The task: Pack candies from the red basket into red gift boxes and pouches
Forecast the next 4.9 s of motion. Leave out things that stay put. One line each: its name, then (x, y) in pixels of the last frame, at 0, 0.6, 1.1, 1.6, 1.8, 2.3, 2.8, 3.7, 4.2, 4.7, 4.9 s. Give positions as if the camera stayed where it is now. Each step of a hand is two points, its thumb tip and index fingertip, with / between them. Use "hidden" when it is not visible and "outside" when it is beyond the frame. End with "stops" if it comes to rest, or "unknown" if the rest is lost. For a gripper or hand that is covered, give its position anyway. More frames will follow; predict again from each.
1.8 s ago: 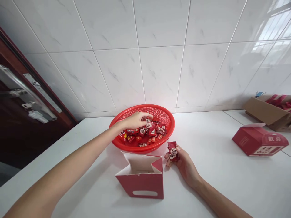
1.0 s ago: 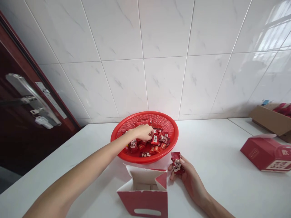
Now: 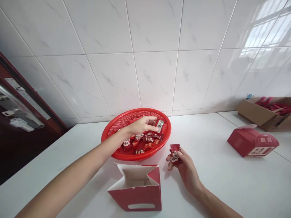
bunch of red wrapped candies: (175, 154) (185, 147) (176, 155) stops
left hand: (161, 131)/(162, 128) (172, 137)/(171, 139) (145, 140)/(151, 139) (139, 134)/(139, 138) (143, 128)/(146, 130) (145, 133)/(145, 132) (145, 133)/(143, 134) (139, 130)/(147, 130) (138, 129)/(145, 128) (137, 131)/(143, 130) (139, 132)/(143, 131)
right hand: (177, 149)/(171, 154) (181, 146)/(179, 147) (173, 150)/(170, 151) (172, 152)/(169, 151) (171, 152)/(169, 153) (169, 153)/(171, 153) stops

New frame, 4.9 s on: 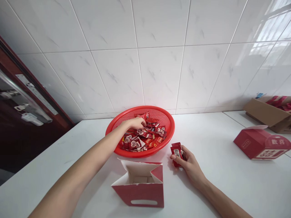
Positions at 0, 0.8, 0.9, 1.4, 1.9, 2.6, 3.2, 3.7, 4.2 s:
bunch of red wrapped candies: (178, 153) (177, 153) (177, 153) (177, 153) (185, 141) (186, 146) (178, 150) stops
orange-red wrapped candy: hidden hidden hidden (151, 137) (176, 130) (180, 145) (172, 151) stops
left hand: (141, 129)/(146, 128) (149, 139)/(152, 135) (151, 145)/(154, 140) (150, 136)/(155, 136) (177, 128)/(179, 126) (162, 119)/(163, 117) (143, 126)/(148, 127) (150, 137)/(156, 128) (148, 136)/(153, 133)
right hand: (171, 153)/(173, 153) (171, 153)/(174, 154) (171, 153)/(174, 154) (171, 153)/(174, 154) (180, 139)/(179, 138) (180, 147)/(179, 142) (172, 152)/(173, 149) stops

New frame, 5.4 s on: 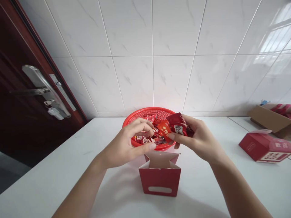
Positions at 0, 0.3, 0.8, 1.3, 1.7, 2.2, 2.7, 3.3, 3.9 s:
red gift box with window: (160, 176) (162, 178) (161, 173) (161, 176) (162, 176) (161, 175) (161, 175) (164, 169) (157, 164)
bunch of red wrapped candies: (175, 127) (172, 142) (172, 147) (166, 158) (167, 156) (166, 149) (161, 189) (165, 184) (157, 181)
orange-red wrapped candy: (165, 130) (162, 145) (163, 149) (156, 169) hidden hidden hidden hidden hidden
left hand: (156, 144)/(154, 138) (154, 156)/(157, 157) (157, 156)/(164, 161) (151, 160)/(167, 146) (154, 162)/(169, 145) (150, 159)/(167, 148) (149, 158)/(166, 146) (157, 166)/(161, 135) (149, 145)/(157, 135)
right hand: (168, 135)/(170, 131) (171, 148)/(173, 147) (172, 153)/(172, 153) (169, 162)/(169, 163) (160, 166)/(168, 161) (165, 153)/(173, 159) (165, 154)/(163, 161) (174, 157)/(165, 139) (168, 146)/(161, 137)

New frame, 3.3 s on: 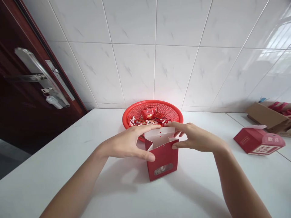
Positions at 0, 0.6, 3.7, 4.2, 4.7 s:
red gift box with window: (162, 157) (157, 152) (260, 136) stops
bunch of red wrapped candies: (163, 170) (156, 167) hidden hidden hidden
left hand: (156, 154)/(160, 126) (149, 135)/(157, 126) unknown
right hand: (172, 147)/(164, 130) (167, 136)/(160, 128) (205, 143)/(202, 140) (200, 145)/(196, 145) (192, 150)/(188, 149)

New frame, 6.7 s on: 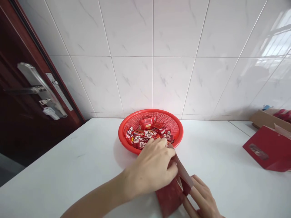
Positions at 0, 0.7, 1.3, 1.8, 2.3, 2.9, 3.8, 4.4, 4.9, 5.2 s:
red patterned gift pouch: (174, 187) (175, 173) (165, 180) (163, 182) (162, 183) (162, 183) stops
left hand: (173, 161)/(168, 169) (169, 164)/(164, 184) (158, 134)/(158, 135) (166, 145)/(169, 138) (157, 134)/(160, 132) (163, 148)/(164, 142) (163, 130)/(164, 129) (157, 127)/(156, 130) (161, 134)/(167, 130) (163, 137)/(164, 132)
right hand: (184, 191)/(179, 194) (190, 174)/(182, 162) (182, 178)/(181, 184) (176, 189)/(181, 191) (175, 192)/(177, 193) (173, 191)/(173, 190) (171, 196)/(172, 189) (172, 193)/(176, 192) unknown

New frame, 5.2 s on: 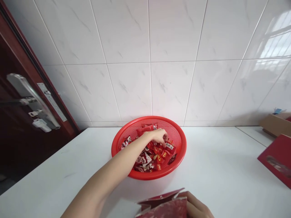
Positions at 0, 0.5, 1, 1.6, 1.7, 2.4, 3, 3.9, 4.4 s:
red candy packet with white label: (170, 147) (170, 147) (189, 150) (224, 203) (223, 205) (218, 210) (216, 211) (216, 209) (208, 189)
dark red candy with white pattern: hidden hidden hidden hidden hidden hidden hidden (153, 141) (161, 140)
left hand: (164, 148)/(166, 143) (165, 150)/(168, 147) (181, 145)/(180, 149) (167, 150)/(169, 153) (155, 149)/(156, 152) (138, 145)/(148, 140) unknown

